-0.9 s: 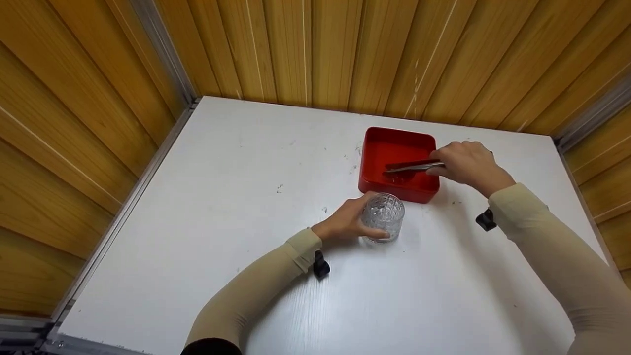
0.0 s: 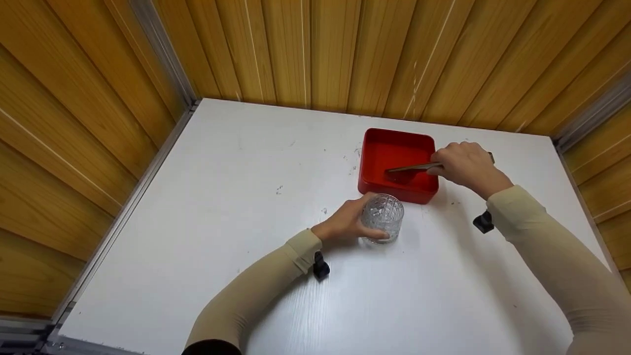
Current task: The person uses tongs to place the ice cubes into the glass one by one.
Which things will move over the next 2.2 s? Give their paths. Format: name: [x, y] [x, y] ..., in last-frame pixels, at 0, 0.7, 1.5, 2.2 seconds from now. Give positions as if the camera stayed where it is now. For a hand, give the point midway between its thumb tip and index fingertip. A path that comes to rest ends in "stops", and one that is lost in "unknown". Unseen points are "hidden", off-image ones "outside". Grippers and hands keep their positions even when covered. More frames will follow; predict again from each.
metal tongs: [429, 166] [437, 169] [435, 185] [428, 199]
right hand: [438, 178] [450, 180] [454, 199] [447, 212]

